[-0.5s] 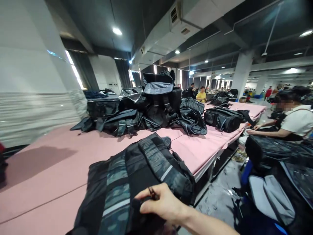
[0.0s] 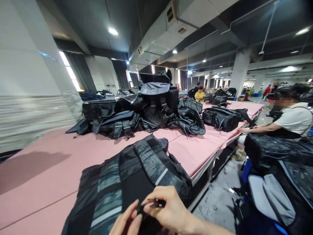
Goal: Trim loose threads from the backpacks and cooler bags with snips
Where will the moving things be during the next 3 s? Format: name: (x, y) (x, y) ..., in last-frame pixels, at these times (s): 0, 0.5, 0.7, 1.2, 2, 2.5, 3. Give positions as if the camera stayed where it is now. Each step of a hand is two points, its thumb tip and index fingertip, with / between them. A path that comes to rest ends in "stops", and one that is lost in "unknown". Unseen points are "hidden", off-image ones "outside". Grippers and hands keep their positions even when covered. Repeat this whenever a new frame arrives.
black backpack with camouflage straps: (130, 189) (126, 192) (131, 192) (127, 191) (126, 197) (134, 225) (132, 228)
small dark thread snips: (158, 204) (161, 192) (165, 187) (154, 193) (186, 177) outside (190, 227)
right hand: (143, 212)/(139, 212) (151, 200)/(151, 190) (161, 191)/(159, 183) (157, 195)/(153, 195) (182, 181)/(182, 176) outside (185, 232)/(179, 221)

